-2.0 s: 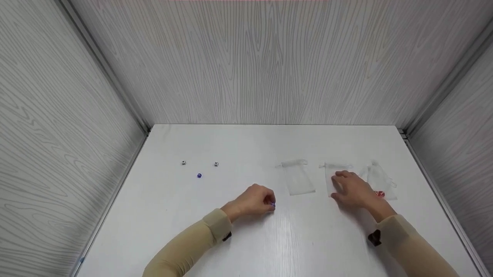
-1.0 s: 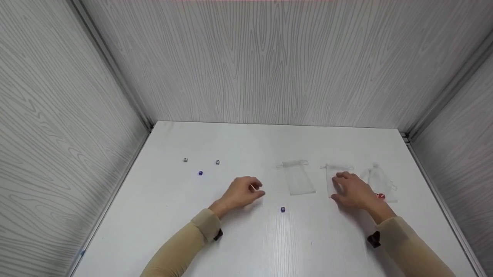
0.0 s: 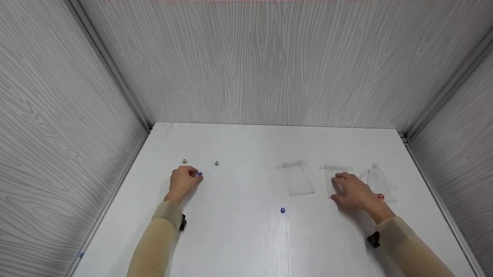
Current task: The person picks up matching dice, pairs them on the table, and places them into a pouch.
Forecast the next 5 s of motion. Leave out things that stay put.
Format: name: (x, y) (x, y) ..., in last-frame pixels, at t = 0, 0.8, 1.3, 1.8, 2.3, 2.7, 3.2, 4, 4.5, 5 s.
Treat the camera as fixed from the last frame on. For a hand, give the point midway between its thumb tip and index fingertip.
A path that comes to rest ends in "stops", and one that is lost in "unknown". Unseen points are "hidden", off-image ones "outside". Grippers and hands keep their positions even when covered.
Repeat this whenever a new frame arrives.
blue die: (200, 174) (235, 184) (274, 204) (279, 210) stops
sheer white drawstring pouch: (335, 175) (335, 175) (335, 175) (335, 175) (333, 178) (334, 178) (321, 166) (310, 171) (308, 176) (306, 173)
left hand: (197, 171) (232, 180) (272, 202) (277, 207) (272, 199) (276, 190) (306, 168) (300, 161) (295, 163) (289, 161)
right hand: (328, 183) (328, 183) (329, 183) (328, 183) (330, 181) (334, 177) (322, 168) (313, 169) (321, 164) (318, 163)

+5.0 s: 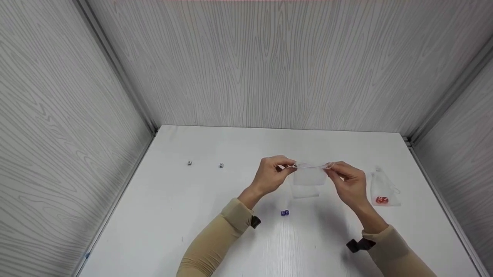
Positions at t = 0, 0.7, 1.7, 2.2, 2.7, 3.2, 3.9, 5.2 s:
sheer white drawstring pouch: (310, 175) (308, 176) (306, 176) (305, 178) (305, 177) (311, 182) (314, 183) (318, 182)
left hand: (294, 163) (291, 162) (295, 165) (299, 168) (292, 171) (281, 194) (279, 212) (278, 207)
right hand: (322, 165) (320, 167) (312, 166) (307, 169) (313, 167) (322, 170) (323, 171) (327, 170)

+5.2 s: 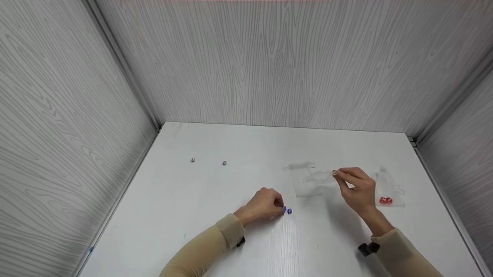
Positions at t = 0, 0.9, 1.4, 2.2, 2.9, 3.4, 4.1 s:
blue die: (290, 211) (290, 211) (290, 211) (289, 209) (289, 207) (286, 198) (306, 175)
blue die: (284, 209) (313, 177) (325, 197) (325, 188) (327, 186) (327, 189) (324, 189)
left hand: (280, 205) (309, 173) (303, 169) (288, 201) (286, 207) (284, 195) (305, 173)

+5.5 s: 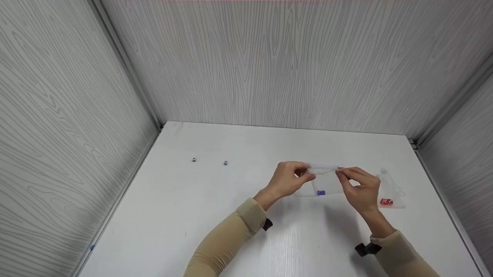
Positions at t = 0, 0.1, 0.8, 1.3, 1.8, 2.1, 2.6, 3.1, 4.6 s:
blue die: (319, 193) (318, 192) (301, 188) (307, 189) (310, 190) (318, 185) (326, 194) (338, 204) (340, 194)
blue die: (323, 192) (322, 193) (306, 189) (311, 190) (315, 190) (322, 186) (331, 196) (341, 201) (344, 192)
sheer white drawstring pouch: (326, 181) (326, 180) (317, 179) (320, 180) (324, 180) (330, 178) (340, 189) (343, 190) (344, 180)
left hand: (311, 170) (310, 169) (304, 166) (305, 167) (303, 168) (302, 168) (311, 180) (326, 188) (330, 181)
right hand: (334, 168) (334, 168) (328, 171) (334, 169) (346, 166) (356, 166) (376, 170) (372, 177) (354, 179)

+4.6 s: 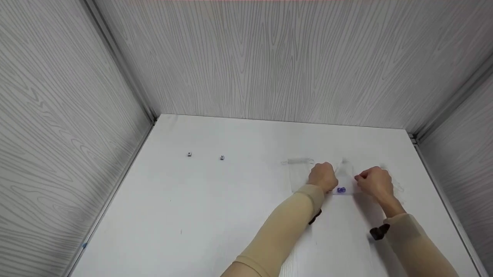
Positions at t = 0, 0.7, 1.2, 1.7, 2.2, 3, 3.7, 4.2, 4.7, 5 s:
sheer white drawstring pouch: (300, 174) (300, 174) (300, 174) (301, 177) (302, 176) (290, 183) (295, 180) stops
white die: (190, 154) (190, 154) (190, 154) (190, 154) (190, 154) (190, 154) (190, 156) (198, 156) (231, 166) (254, 177)
left hand: (328, 176) (331, 172) (309, 162) (239, 153) (191, 149) (190, 152) (188, 153) (197, 153) (230, 162) (251, 174)
right hand: (353, 175) (355, 168) (325, 162) (295, 171) (294, 175) (294, 175) stops

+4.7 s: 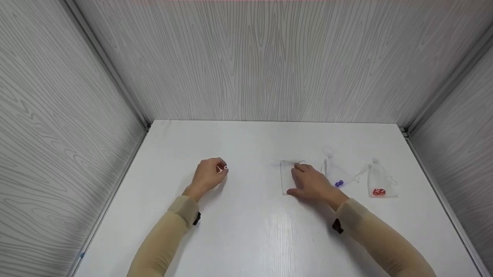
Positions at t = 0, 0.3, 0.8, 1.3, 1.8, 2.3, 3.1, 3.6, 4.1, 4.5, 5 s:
white die: (225, 168) (248, 178) (265, 196) (266, 199) stops
white die: (217, 160) (217, 160) (217, 160) (217, 160) (217, 160) (217, 160) (216, 161) (222, 163) (247, 179) (259, 195) (262, 199)
left hand: (224, 165) (245, 175) (263, 193) (265, 196) (242, 169) (217, 156) (214, 158) (221, 161) (245, 177) (257, 192) (260, 195)

